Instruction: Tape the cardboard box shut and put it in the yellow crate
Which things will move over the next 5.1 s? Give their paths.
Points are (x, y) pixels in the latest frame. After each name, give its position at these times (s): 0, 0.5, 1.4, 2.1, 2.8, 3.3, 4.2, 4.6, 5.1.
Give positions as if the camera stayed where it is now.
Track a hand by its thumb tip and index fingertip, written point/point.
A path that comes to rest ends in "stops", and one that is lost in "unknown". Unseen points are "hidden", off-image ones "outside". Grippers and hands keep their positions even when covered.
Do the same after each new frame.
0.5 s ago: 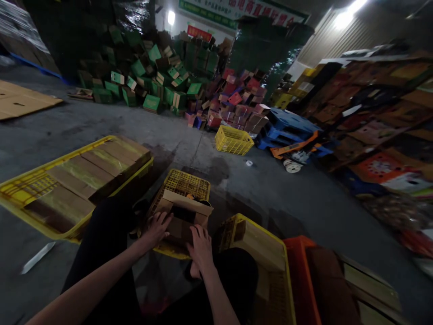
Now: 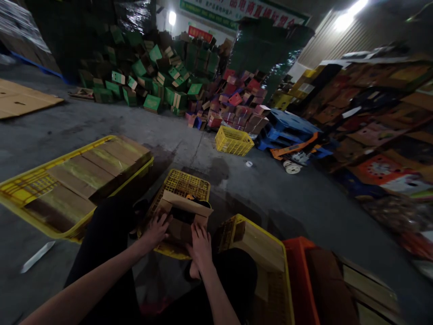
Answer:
left hand: (164, 234)/(172, 217) (167, 231)/(173, 217) (170, 229)/(172, 213) (166, 190)/(167, 197) (166, 196)/(164, 197) (164, 200)/(162, 198) (161, 205)/(163, 201) (160, 204)/(163, 203) (162, 203)/(162, 207)
right hand: (190, 242)/(190, 224) (187, 238)/(194, 223) (208, 217)/(213, 207) (216, 217)/(214, 209) (227, 219)/(212, 214) (224, 220)/(209, 219) (219, 220)/(205, 221) (218, 220)/(205, 222) (215, 219)/(206, 219)

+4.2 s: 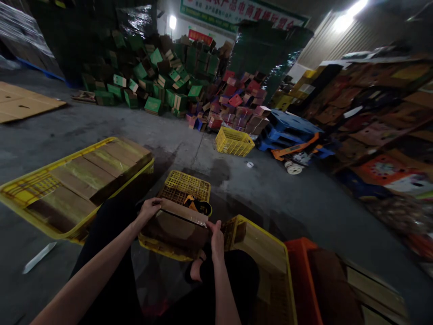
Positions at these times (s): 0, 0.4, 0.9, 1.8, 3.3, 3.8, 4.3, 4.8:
right hand: (219, 220)/(205, 222) (218, 220)/(205, 223) (215, 219)/(206, 219) (214, 215)/(205, 221) (203, 226)/(202, 222) stops

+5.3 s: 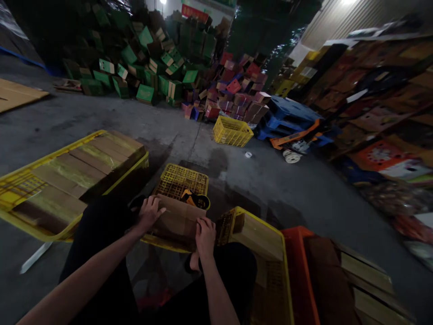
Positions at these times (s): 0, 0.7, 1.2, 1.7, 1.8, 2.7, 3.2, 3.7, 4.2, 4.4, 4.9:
brown cardboard box: (177, 221) (176, 220) (174, 223) (174, 220) (175, 219) (179, 217) (174, 211) (174, 212) (175, 213) (176, 212) (174, 210)
left hand: (163, 206)/(162, 199) (181, 234)/(183, 214) (181, 232)/(183, 214) (166, 212)/(162, 199) (162, 205)/(154, 195) unknown
right hand: (199, 222)/(196, 218) (195, 221)/(202, 212) (190, 220)/(204, 212) (192, 222)/(205, 212) (192, 222)/(205, 212) (204, 211)/(201, 217) (175, 222)/(187, 201) unknown

